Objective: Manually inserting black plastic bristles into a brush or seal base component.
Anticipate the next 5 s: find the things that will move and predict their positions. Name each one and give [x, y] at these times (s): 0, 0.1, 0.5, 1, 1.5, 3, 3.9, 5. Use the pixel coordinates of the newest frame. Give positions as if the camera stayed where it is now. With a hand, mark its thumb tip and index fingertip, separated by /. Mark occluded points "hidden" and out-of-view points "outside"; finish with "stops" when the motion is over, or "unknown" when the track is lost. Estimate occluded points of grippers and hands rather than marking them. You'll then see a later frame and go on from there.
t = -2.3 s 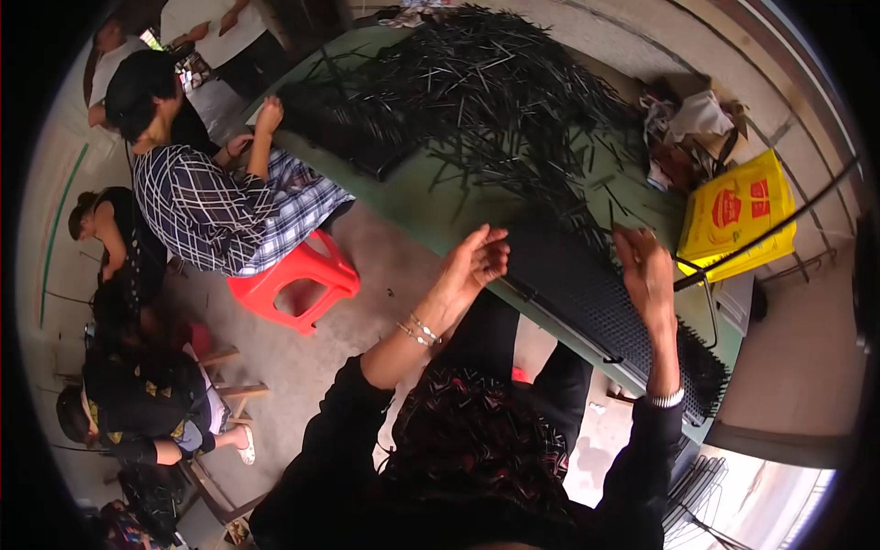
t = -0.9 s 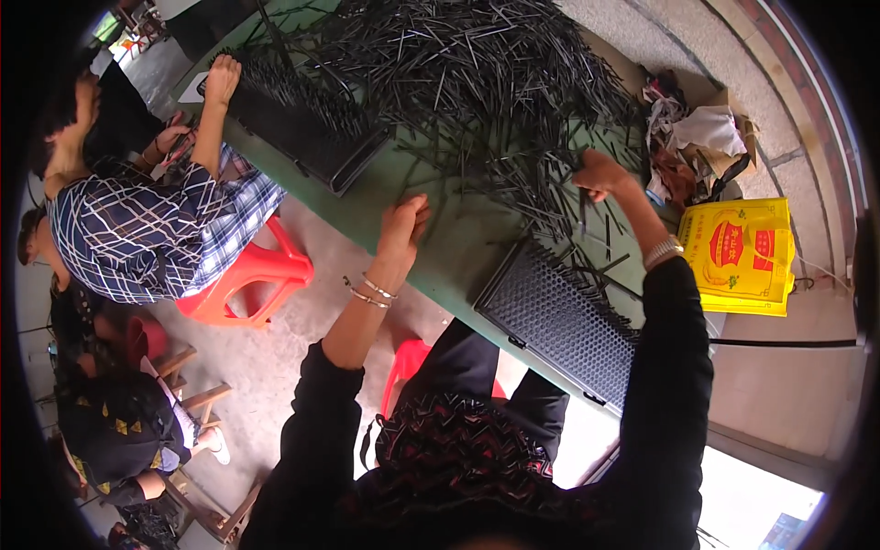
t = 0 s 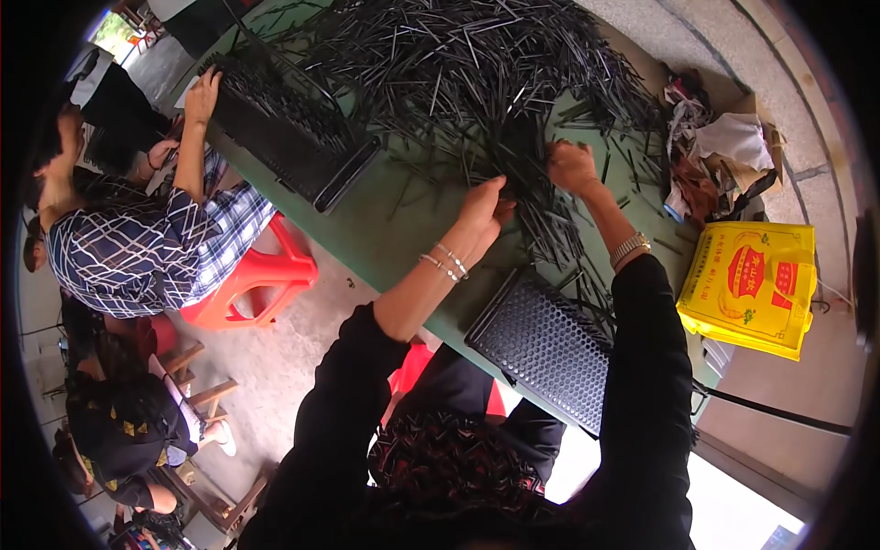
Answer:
bundle of black plastic bristles: [527, 190] [525, 189] [533, 195] [525, 188] [529, 189] [510, 157] [512, 171] [487, 201]
left hand: [499, 176]/[502, 183] [500, 172]/[506, 179] [512, 193]/[516, 193] [511, 155]/[517, 166] [532, 156]/[534, 165] [492, 123]/[497, 125] [505, 141]/[514, 143] [508, 212]/[486, 171]
right hand: [549, 163]/[549, 152] [540, 168]/[536, 159] [515, 155]/[537, 160] [525, 162]/[535, 162] [524, 177]/[523, 179] [612, 192]/[615, 187] [510, 181]/[514, 144] [483, 175]/[481, 162]

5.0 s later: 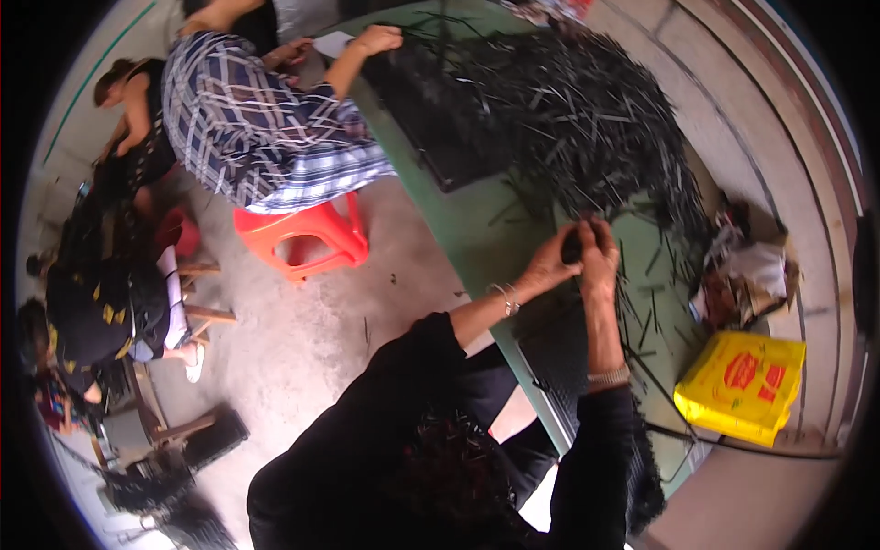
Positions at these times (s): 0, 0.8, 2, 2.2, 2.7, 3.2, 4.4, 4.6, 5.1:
bundle of black plastic bristles: [573, 246] [564, 261] [524, 244] [531, 244] [569, 268] [580, 350] [568, 369] [570, 369] [558, 372]
left hand: [583, 262]/[579, 225] [577, 271]/[570, 242] [539, 254]/[526, 231] [544, 254]/[531, 238] [582, 254]/[589, 259] [598, 361]/[598, 362] [585, 383]/[583, 383] [585, 385]/[587, 381] [578, 385]/[579, 381]
right hand: [583, 224]/[583, 215] [574, 245]/[572, 239] [533, 282]/[530, 285] [557, 268]/[560, 265] [599, 261]/[603, 249] [621, 340]/[616, 329] [614, 375]/[610, 363] [605, 373]/[604, 363] [601, 381]/[597, 377]

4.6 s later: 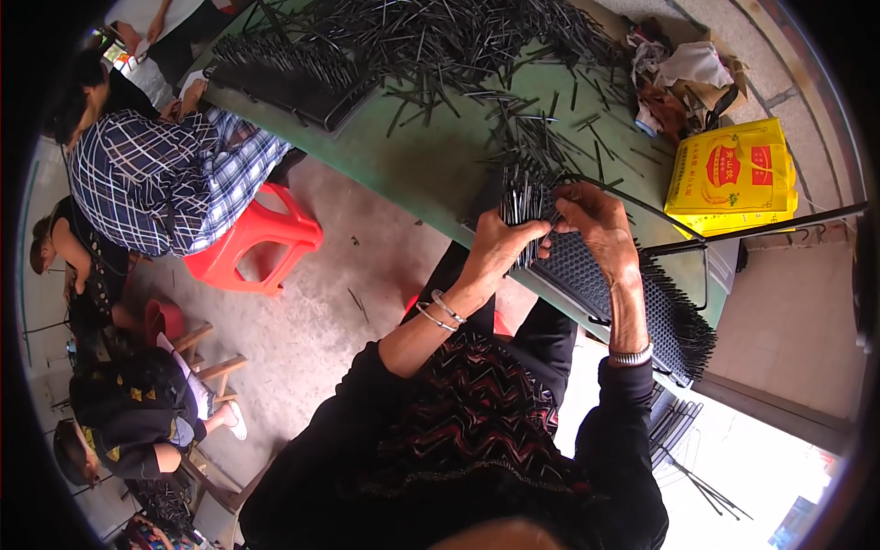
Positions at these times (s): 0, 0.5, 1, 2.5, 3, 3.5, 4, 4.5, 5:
bundle of black plastic bristles: [523, 214] [514, 225] [486, 223] [493, 251] [486, 242] [486, 237] [488, 248] stops
left hand: [547, 222]/[549, 219] [542, 228]/[543, 226] [507, 209]/[509, 213] [513, 243]/[517, 233] [501, 232]/[514, 228] [502, 225]/[512, 227] [506, 237]/[515, 244] [509, 236]/[514, 242] [514, 237]/[517, 241]
right hand: [562, 201]/[557, 194] [563, 212]/[559, 212] [565, 153]/[565, 149] [555, 169]/[554, 162] [545, 157]/[544, 151] [531, 156]/[530, 149] [534, 161]/[534, 150] [537, 164]/[534, 150] [531, 159]/[532, 150]

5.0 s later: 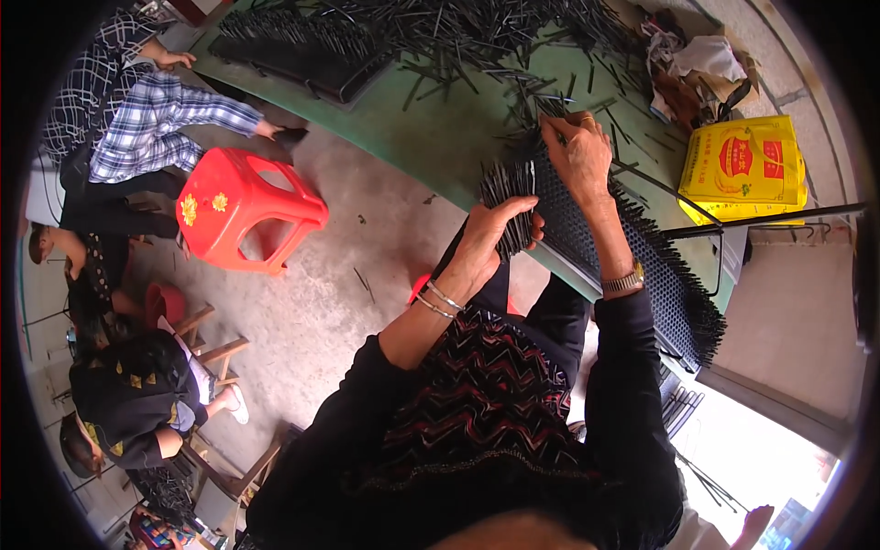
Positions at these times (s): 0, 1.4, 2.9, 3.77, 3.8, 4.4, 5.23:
bundle of black plastic bristles: [510, 208] [525, 195] [511, 200] [518, 207] [517, 206] [528, 213] [512, 208]
single black plastic bristle: hidden hidden hidden hidden hidden [560, 201] [597, 179]
left hand: [530, 199]/[533, 204] [551, 206]/[550, 202] [531, 192]/[534, 201] [538, 198]/[542, 202] [539, 198]/[542, 202] [551, 201]/[554, 204] [537, 196]/[538, 201]
right hand: [547, 127]/[549, 118] [557, 170]/[553, 173] [588, 136]/[587, 133] [564, 134]/[565, 126] [565, 134]/[566, 126] [569, 184]/[564, 184] [613, 162]/[606, 161]

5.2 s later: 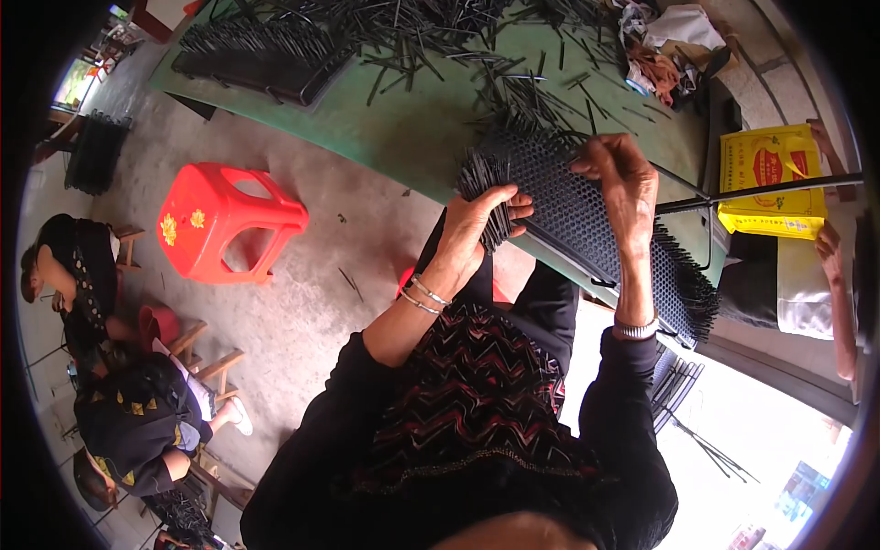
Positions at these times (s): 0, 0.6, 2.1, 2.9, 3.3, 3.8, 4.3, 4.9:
bundle of black plastic bristles: [488, 201] [492, 203] [494, 199] [512, 205] [518, 208] [509, 206] [507, 207] [514, 212]
left hand: [512, 187]/[515, 192] [516, 192]/[520, 202] [517, 190]/[521, 199] [534, 202]/[535, 203] [542, 207]/[543, 207] [524, 191]/[531, 195] [531, 196]/[533, 202] [538, 202]/[539, 210]
right hand: [591, 146]/[583, 145] [577, 129]/[574, 127] [557, 135]/[559, 125] [543, 177]/[540, 176] [559, 182]/[553, 182] [594, 149]/[593, 143] [573, 144]/[573, 136] [567, 143]/[570, 130]

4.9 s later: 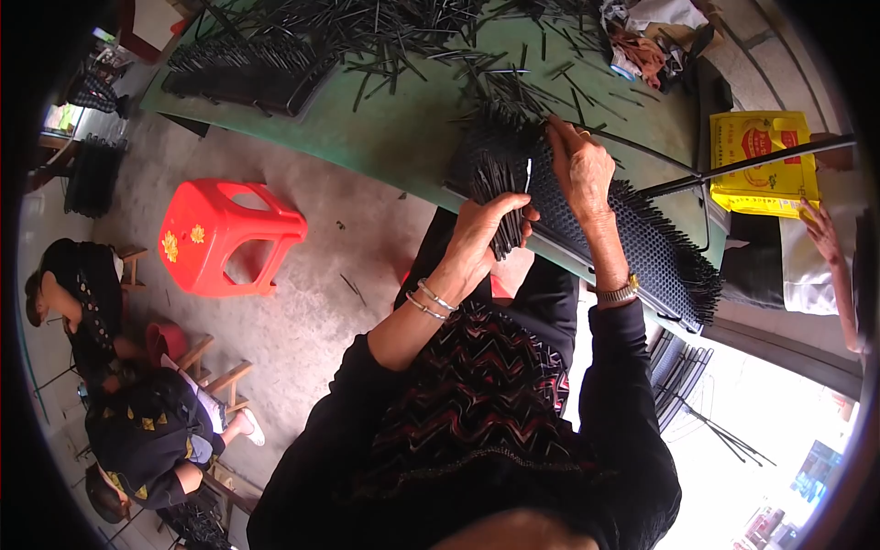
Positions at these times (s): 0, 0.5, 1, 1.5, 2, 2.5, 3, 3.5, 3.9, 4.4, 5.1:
bundle of black plastic bristles: [500, 206] [506, 212] [512, 213] [513, 216] [519, 219] [525, 219] [514, 213] [518, 217] [521, 220] [524, 223] [529, 229]
single black plastic bristle: hidden hidden hidden [552, 202] [566, 140] hidden hidden hidden hidden hidden hidden
left hand: [524, 194]/[526, 202] [536, 202]/[536, 202] [541, 209]/[539, 213] [543, 209]/[542, 214] [546, 212]/[543, 220] [550, 213]/[549, 216] [544, 205]/[544, 208] [544, 211]/[544, 221] [547, 214]/[545, 220] [550, 217]/[550, 225] [555, 218]/[555, 224]
right hand: [550, 132]/[553, 120] [578, 159]/[574, 158] [564, 136]/[565, 130] [562, 177]/[556, 174] [571, 142]/[574, 135] [563, 189]/[557, 187] [583, 178]/[575, 177] [595, 143]/[595, 137] [593, 148]/[592, 137] [574, 149]/[576, 140] [613, 155]/[614, 150]

